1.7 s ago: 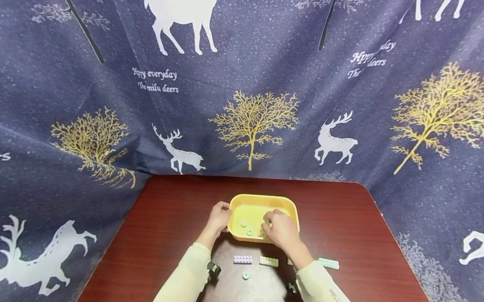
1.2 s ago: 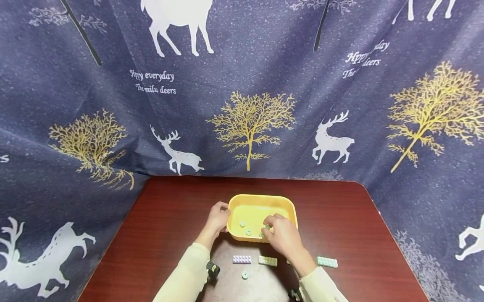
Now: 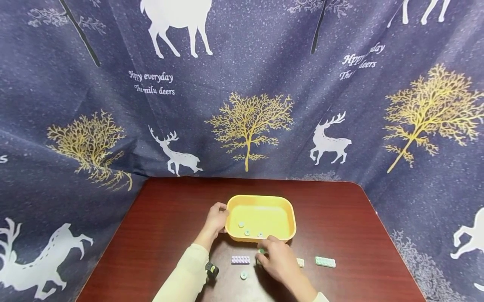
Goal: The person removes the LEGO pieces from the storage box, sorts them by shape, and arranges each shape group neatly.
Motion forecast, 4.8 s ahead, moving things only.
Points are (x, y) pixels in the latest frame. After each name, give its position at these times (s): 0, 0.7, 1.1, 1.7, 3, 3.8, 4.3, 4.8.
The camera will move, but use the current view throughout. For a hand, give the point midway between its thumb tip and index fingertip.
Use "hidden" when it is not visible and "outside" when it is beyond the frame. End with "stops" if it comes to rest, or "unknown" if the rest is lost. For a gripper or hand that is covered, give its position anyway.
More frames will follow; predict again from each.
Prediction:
round mint-green LEGO piece: (262, 251) (261, 261) (259, 267) (260, 272) stops
right hand: (257, 253) (255, 266) (254, 271) (255, 276) (256, 279) (257, 265) (259, 249) (259, 235)

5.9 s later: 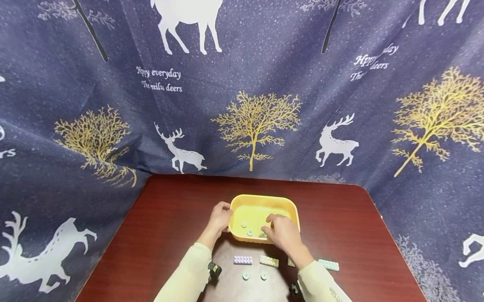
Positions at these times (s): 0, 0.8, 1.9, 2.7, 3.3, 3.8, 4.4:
round mint-green LEGO piece: (262, 236) (262, 236) hidden hidden hidden hidden (269, 219)
right hand: (264, 226) (262, 226) (260, 233) (264, 237) (267, 237) (264, 228) (268, 222)

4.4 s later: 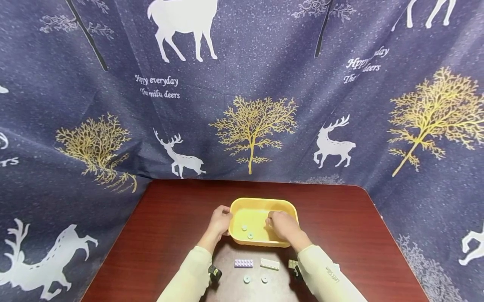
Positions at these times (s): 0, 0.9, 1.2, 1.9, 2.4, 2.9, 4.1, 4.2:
round mint-green LEGO piece: (268, 221) (276, 220) (277, 221) (279, 226) (282, 234) (285, 246) (293, 272) (293, 273)
right hand: (267, 224) (271, 224) (272, 223) (274, 229) (277, 236) (281, 248) (289, 276) (288, 279)

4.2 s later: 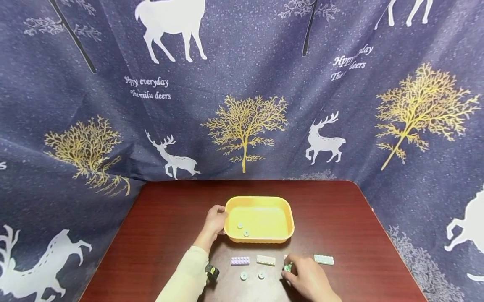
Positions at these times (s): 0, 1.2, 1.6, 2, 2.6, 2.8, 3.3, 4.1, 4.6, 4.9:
right hand: (283, 274) (279, 282) (279, 282) (279, 280) (276, 253) (273, 246) (263, 232) (253, 227) (248, 227) (245, 229)

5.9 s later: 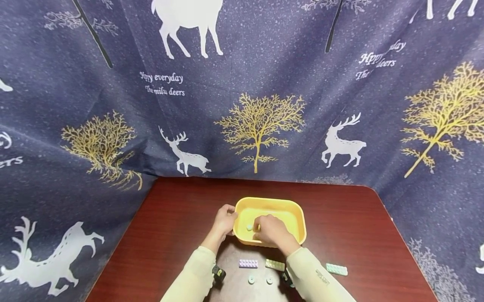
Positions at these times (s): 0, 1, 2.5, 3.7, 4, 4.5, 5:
round mint-green LEGO piece: hidden (258, 233) (275, 221) (292, 232) (296, 236) (304, 245) (308, 254)
right hand: (254, 236) (258, 235) (271, 222) (288, 234) (292, 238) (299, 246) (304, 256)

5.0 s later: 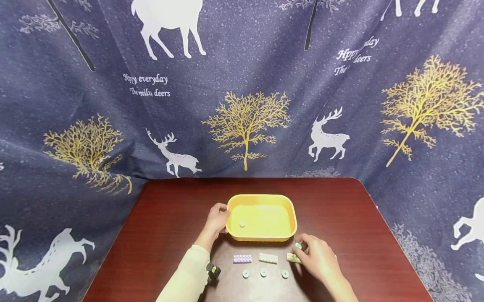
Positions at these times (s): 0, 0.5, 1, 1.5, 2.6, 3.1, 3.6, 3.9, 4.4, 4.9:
round mint-green LEGO piece: (298, 245) (302, 254) (303, 264) (305, 269) (303, 273) stops
right hand: (294, 247) (299, 257) (300, 268) (301, 274) (300, 278) (300, 279) (301, 278) (300, 280) (300, 266) (292, 248)

